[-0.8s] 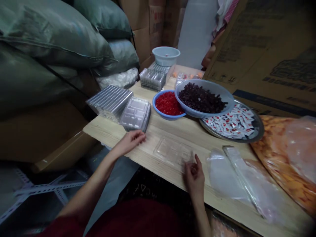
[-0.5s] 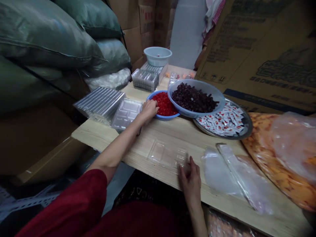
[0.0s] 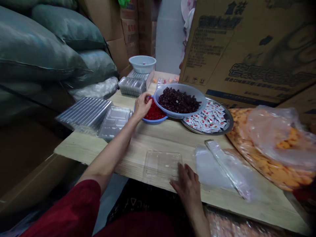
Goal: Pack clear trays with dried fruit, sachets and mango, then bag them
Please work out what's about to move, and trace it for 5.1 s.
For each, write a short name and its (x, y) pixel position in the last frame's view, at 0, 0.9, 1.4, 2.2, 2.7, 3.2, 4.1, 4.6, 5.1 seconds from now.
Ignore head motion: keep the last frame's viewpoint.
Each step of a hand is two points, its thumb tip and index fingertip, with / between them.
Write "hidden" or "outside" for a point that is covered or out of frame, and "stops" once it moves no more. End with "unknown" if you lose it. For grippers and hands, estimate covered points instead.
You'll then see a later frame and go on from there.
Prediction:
left hand: (151, 100)/(152, 98) (180, 157)/(181, 160) (155, 117)/(151, 117) (163, 96)/(165, 95) (175, 98)/(175, 97) (178, 161)/(180, 160) (151, 112)/(152, 110) (153, 109)/(152, 109) (173, 143)/(174, 141)
right hand: (173, 178)/(179, 164) (176, 174)/(179, 164) (174, 176)/(181, 163) (180, 175)/(183, 166) (182, 174)/(183, 167) (184, 174)/(184, 167) (177, 171)/(179, 162) (177, 170)/(179, 162) (186, 169)/(186, 162)

